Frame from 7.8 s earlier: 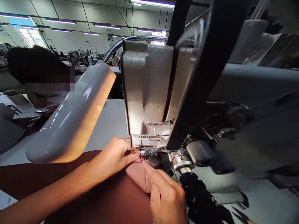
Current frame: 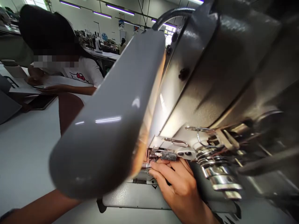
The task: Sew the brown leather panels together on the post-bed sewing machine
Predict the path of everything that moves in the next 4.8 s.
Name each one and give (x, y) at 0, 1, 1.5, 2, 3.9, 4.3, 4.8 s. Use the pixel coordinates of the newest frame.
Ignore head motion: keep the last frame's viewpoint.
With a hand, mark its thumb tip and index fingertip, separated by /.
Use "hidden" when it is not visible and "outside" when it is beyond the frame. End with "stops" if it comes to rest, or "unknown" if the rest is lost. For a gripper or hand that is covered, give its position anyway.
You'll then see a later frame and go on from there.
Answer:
brown leather panel assembly: (144, 159) (105, 154) (105, 154) (105, 154) (108, 143) (98, 157) (89, 152)
small black reinforcement patch: hidden (175, 178) (175, 178) hidden hidden (173, 171) (173, 187)
left hand: (133, 150)/(145, 160) (166, 217)/(170, 216) (157, 215)/(151, 200) unknown
right hand: (157, 169)/(151, 165) (166, 205)/(167, 212) (158, 204)/(154, 199) (164, 185)/(156, 189) unknown

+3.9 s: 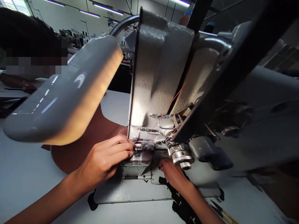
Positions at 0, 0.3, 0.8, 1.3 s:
brown leather panel assembly: (91, 140) (81, 154) (72, 150) (69, 140)
small black reinforcement patch: hidden (162, 165) (161, 179) (146, 162)
left hand: (122, 152)/(133, 156) (121, 152)/(132, 157) (120, 154)/(133, 158) (117, 157)/(131, 159)

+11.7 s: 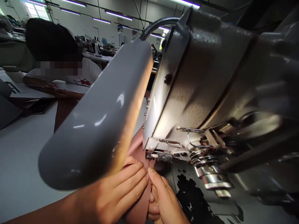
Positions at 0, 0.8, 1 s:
brown leather panel assembly: (139, 162) (136, 172) (136, 172)
left hand: (131, 195)/(147, 182) (132, 169)/(145, 165) (135, 169)/(145, 166)
right hand: (147, 164)/(148, 186) (149, 176)/(149, 199) (150, 176)/(150, 201)

